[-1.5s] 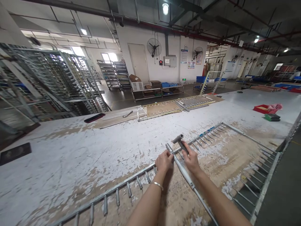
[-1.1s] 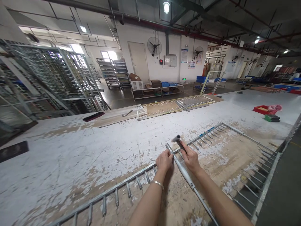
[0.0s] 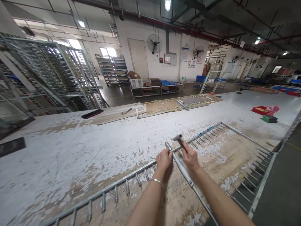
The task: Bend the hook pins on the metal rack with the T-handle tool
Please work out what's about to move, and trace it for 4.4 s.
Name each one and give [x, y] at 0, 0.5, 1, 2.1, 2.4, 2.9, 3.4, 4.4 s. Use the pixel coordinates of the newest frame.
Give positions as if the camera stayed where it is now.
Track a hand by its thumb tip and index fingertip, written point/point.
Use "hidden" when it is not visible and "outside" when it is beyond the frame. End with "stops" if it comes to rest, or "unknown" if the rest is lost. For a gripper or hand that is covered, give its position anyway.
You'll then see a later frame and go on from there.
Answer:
gray metal T-handle tool: [179, 140] [176, 147] [180, 140] [180, 140] [176, 146] [176, 141] [175, 145] [184, 139]
right hand: [182, 149]/[179, 142] [181, 151]/[177, 144] [183, 150]/[180, 142] [184, 148]/[182, 140] [181, 153]/[178, 146] [181, 151]/[178, 143] [181, 154]/[178, 146] [188, 147]/[187, 139]

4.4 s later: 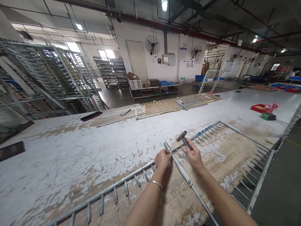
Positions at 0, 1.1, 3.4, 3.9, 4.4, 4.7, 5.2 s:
gray metal T-handle tool: [183, 138] [175, 146] hidden hidden [237, 197] [223, 213] [215, 222]
metal rack with hook pins: [190, 184] [190, 185] [196, 183] [180, 182] [162, 181] [145, 187] [131, 203]
left hand: [170, 155]/[170, 155] [170, 155]/[169, 155] [213, 176]/[207, 174] unknown
right hand: [186, 147]/[185, 139] [180, 152]/[176, 145] unknown

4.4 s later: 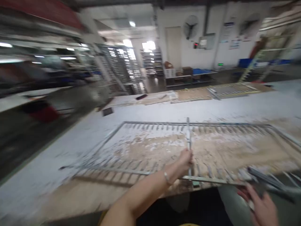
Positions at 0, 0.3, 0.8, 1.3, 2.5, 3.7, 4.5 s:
gray metal T-handle tool: [260, 181] [239, 184] [229, 188] [224, 187] [209, 195] [201, 194] [205, 197]
metal rack with hook pins: [189, 147] [177, 146] [168, 151] [169, 152] [169, 153] stops
left hand: [196, 155]/[193, 153] [182, 154]/[178, 155] [173, 166]/[171, 162] [174, 184]/[174, 179] [184, 192]/[186, 195] [185, 191]/[187, 195] [184, 186]/[188, 190]
right hand: [245, 187]/[248, 190] [226, 186]/[227, 189] [218, 192]/[217, 193] [217, 195]/[218, 199] [215, 211]/[212, 194] [214, 214]/[205, 196] [214, 214]/[207, 197]

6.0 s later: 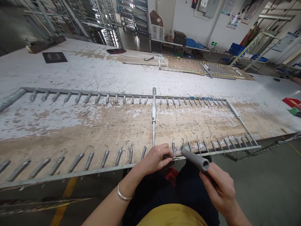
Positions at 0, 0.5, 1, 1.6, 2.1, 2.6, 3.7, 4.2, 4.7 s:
gray metal T-handle tool: [197, 161] [185, 158] [190, 158] [184, 157] [191, 158] [182, 159] [191, 162] [182, 160] [189, 167]
right hand: [200, 173]/[195, 162] [197, 172]/[190, 160] [197, 171]/[190, 157] [195, 170]/[188, 157] [197, 172]/[190, 159] [194, 174]/[188, 160] [198, 175]/[193, 163] [196, 175]/[189, 163] [198, 181]/[190, 169]

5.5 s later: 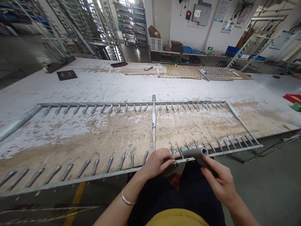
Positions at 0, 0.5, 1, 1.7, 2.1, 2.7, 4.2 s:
gray metal T-handle tool: [196, 154] [194, 165] [185, 157] [185, 157] [188, 156] [181, 160] [192, 162]
right hand: [204, 170]/[200, 158] [198, 175]/[191, 163] [197, 170]/[190, 158] [198, 168]/[191, 157] [197, 169]/[191, 157] [193, 170]/[186, 159] [197, 175]/[190, 165]

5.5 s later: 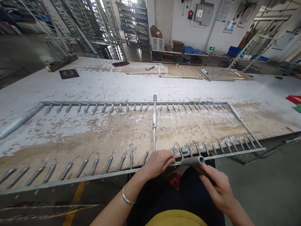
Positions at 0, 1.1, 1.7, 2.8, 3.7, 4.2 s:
gray metal T-handle tool: [194, 162] [197, 163] [196, 167] [198, 163] [203, 155] hidden
metal rack with hook pins: [154, 129] [154, 129] [153, 129] [154, 129] [153, 128] [173, 115]
left hand: [173, 160]/[172, 163] [171, 155]/[173, 157] [169, 153]/[169, 156] [173, 164]/[173, 166] [169, 154]/[169, 148] unknown
right hand: [202, 176]/[196, 165] [205, 178]/[202, 167] [202, 181]/[201, 170] [203, 177]/[201, 165] [206, 167]/[205, 157] unknown

